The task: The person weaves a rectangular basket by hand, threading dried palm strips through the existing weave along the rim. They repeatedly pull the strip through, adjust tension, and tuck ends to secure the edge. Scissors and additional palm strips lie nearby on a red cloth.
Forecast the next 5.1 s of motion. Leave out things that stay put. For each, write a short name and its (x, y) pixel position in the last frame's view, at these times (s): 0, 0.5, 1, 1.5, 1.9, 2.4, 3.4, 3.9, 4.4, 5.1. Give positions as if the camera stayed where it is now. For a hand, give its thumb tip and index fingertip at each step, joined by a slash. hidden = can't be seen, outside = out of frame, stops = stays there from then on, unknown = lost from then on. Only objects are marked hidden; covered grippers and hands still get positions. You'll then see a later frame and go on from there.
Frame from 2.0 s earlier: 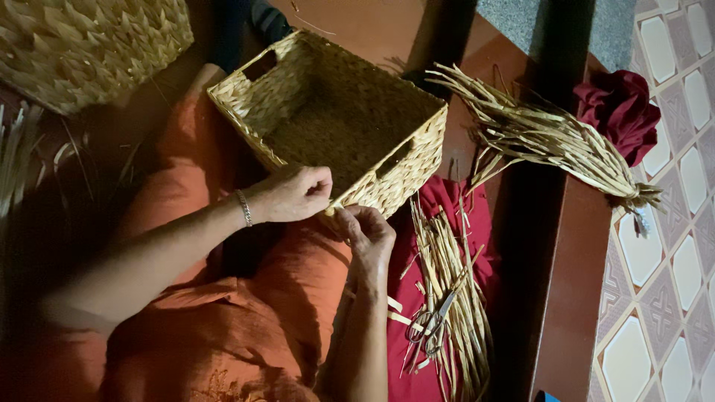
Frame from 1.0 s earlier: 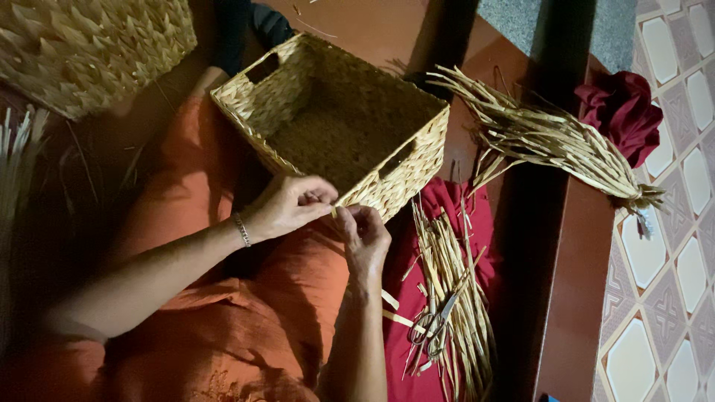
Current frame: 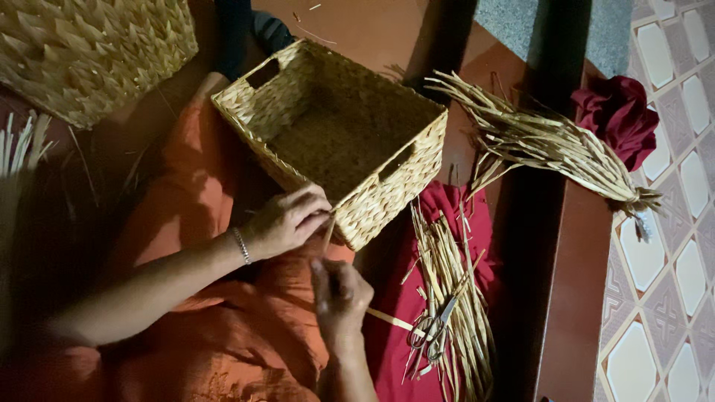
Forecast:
rectangular woven basket with handle slots: (331, 137) (332, 138) (329, 134) (303, 153) (310, 163) (308, 164) stops
long dried palm strip: (326, 243) (302, 248) (317, 221) (323, 176) (320, 147) (327, 68) (365, 85) (324, 71) (391, 105) (413, 103)
left hand: (326, 221)/(325, 207) (310, 192)/(304, 184) (334, 172)/(324, 168) (350, 146)/(353, 159) (343, 122)/(353, 138) (295, 24)/(283, 16) (369, 86)/(373, 94) outside (384, 145)/(380, 133) (412, 169)/(413, 161)
right hand: (315, 259)/(325, 267) (341, 242)/(379, 230) (368, 227)/(396, 216) (405, 208)/(419, 194) (418, 187)/(433, 169) (417, 177)/(429, 166) (408, 175)/(425, 171) stops

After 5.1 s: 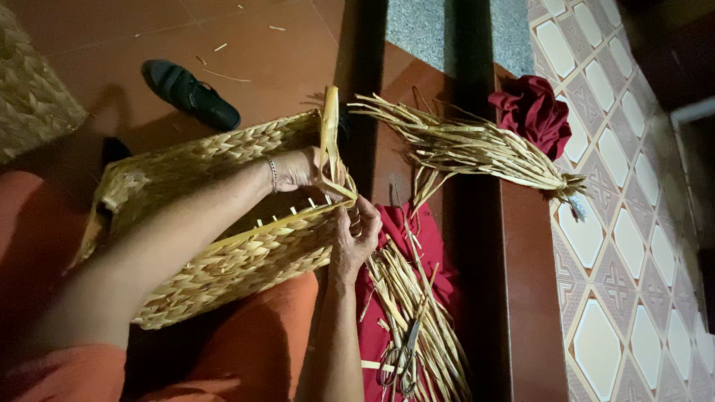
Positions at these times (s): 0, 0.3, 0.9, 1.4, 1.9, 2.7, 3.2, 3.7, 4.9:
long dried palm strip: (330, 134) (326, 139) (324, 141) (309, 152) (334, 153) (339, 223) (341, 236) (341, 240) (365, 289)
left hand: (342, 199)/(342, 190) (342, 204)/(346, 186) (343, 201)/(341, 196) (341, 196)/(336, 195) (339, 189)/(336, 185) (319, 165)/(327, 164) (334, 197)/(338, 200) (316, 150)/(317, 143) (345, 198)/(338, 197)
right hand: (340, 207)/(357, 199) (341, 210)/(358, 201) (341, 212)/(350, 207) (340, 210)/(347, 205) (349, 224)/(354, 221) (346, 295)/(347, 291) (349, 303)/(349, 300) (351, 323)/(348, 325) (383, 361)/(383, 364)

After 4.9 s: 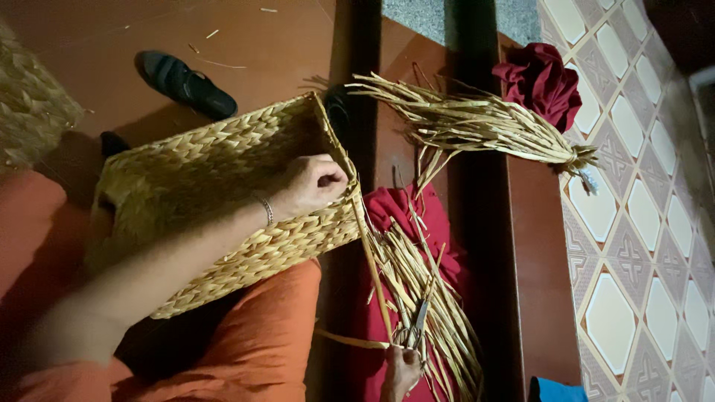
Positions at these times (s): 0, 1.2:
long dried palm strip: (374, 274) (355, 228)
left hand: (346, 183)/(340, 182) (331, 209)/(324, 200)
right hand: (396, 343)/(395, 347) (355, 233)/(360, 239)

